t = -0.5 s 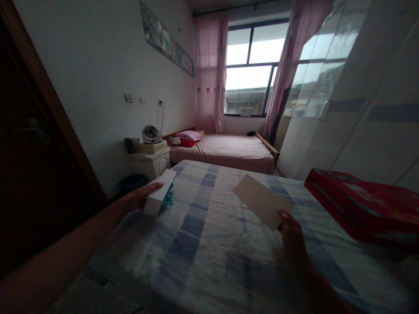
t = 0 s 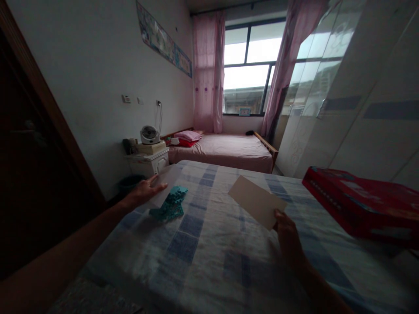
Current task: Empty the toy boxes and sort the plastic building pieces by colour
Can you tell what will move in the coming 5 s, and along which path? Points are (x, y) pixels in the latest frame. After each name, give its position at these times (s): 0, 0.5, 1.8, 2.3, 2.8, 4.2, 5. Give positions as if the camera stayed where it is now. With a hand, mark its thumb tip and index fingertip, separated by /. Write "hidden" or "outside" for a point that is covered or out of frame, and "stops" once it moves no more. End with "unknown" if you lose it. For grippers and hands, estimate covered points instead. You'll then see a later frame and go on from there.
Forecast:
small white box base with dark label: (167, 184) (204, 193) hidden (195, 175) (191, 174) stops
white box lid with red logo: (257, 201) (258, 197) hidden (197, 163) stops
plain white box base: outside outside outside outside outside hidden (235, 208)
white box lid with colourful picture: outside outside outside outside outside hidden (244, 196)
left hand: (167, 184)/(159, 177) (194, 184)/(203, 188) unknown

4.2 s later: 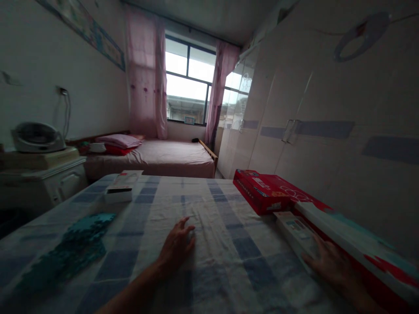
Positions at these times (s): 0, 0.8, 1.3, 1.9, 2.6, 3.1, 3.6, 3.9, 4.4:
plain white box base: hidden (179, 224) (133, 211) outside (83, 218) (73, 195) (71, 188) (128, 201) (166, 220)
white box lid with colourful picture: hidden (186, 209) (216, 217) (219, 219) (204, 214) (202, 215) (202, 216) (198, 213) (178, 213)
orange plastic building pieces: hidden hidden (137, 207) (13, 234) (112, 230) (115, 234) stops
left hand: (190, 238)/(195, 231) (175, 214)/(198, 209) (112, 205)/(139, 202) outside/(2, 236) (87, 210)/(87, 205) (74, 193)/(69, 183) (54, 188)/(78, 186) (107, 198)/(126, 195) (173, 218)/(181, 211)

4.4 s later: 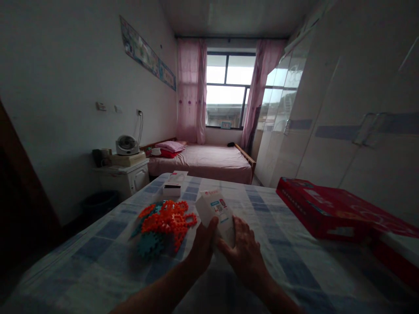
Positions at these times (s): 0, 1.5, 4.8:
plain white box base: (208, 219) (193, 188) (193, 188)
white box lid with colourful picture: (220, 214) (195, 179) (195, 179)
red shoebox lid with white lettering: (406, 244) hidden (260, 191)
left hand: (216, 218)/(222, 213) (236, 262)/(241, 264) unknown
right hand: (218, 238)/(233, 218) (213, 194)/(217, 191) (289, 199)/(283, 210)

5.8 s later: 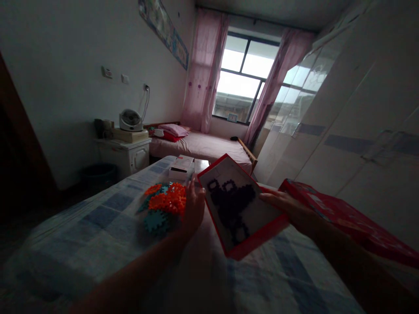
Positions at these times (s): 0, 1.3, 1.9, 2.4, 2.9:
red shoebox base: (238, 206) (190, 167) (204, 165) (224, 160) (240, 171)
purple plastic building pieces: (231, 205) (190, 214) (198, 216) stops
left hand: (198, 188)/(197, 178) (178, 197)/(174, 187) (161, 183)/(163, 181) (168, 174)/(169, 172) (219, 195)/(220, 187)
right hand: (262, 194)/(251, 188) (202, 198)/(209, 168) (216, 194)/(228, 162) (236, 187)/(254, 164) (266, 184)/(268, 176)

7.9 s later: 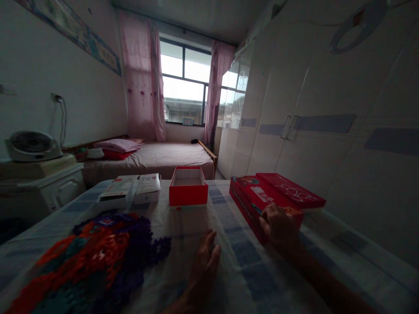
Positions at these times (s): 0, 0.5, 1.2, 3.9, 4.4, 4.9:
red printed box with hinged lid: (262, 204) (264, 235) (266, 236) (229, 207) (174, 182) (132, 184)
yellow plastic building pieces: hidden hidden hidden (224, 241) (174, 224) (128, 231)
left hand: (219, 245)/(218, 233) (256, 250)/(262, 243) (256, 266)/(265, 262) (159, 255)/(157, 227) (124, 273)/(126, 239) (141, 256)/(153, 240)
right hand: (262, 217)/(264, 219) (282, 234)/(282, 220) (244, 225)/(240, 206) (227, 148)/(241, 163) unknown

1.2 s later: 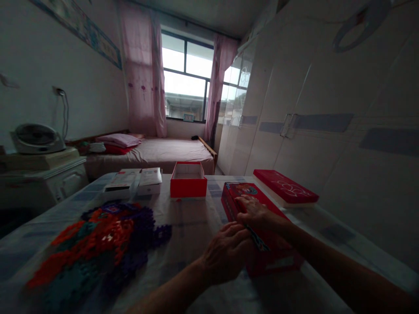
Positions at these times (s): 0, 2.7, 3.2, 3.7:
red printed box with hinged lid: (259, 225) (225, 197) (176, 173) (138, 173)
yellow plastic building pieces: hidden (220, 226) (175, 212) (134, 216)
left hand: (248, 248)/(256, 246) (162, 237)/(160, 213) (133, 249)/(133, 222) (146, 238)/(156, 225)
right hand: (239, 215)/(237, 198) (225, 143)/(238, 157) unknown

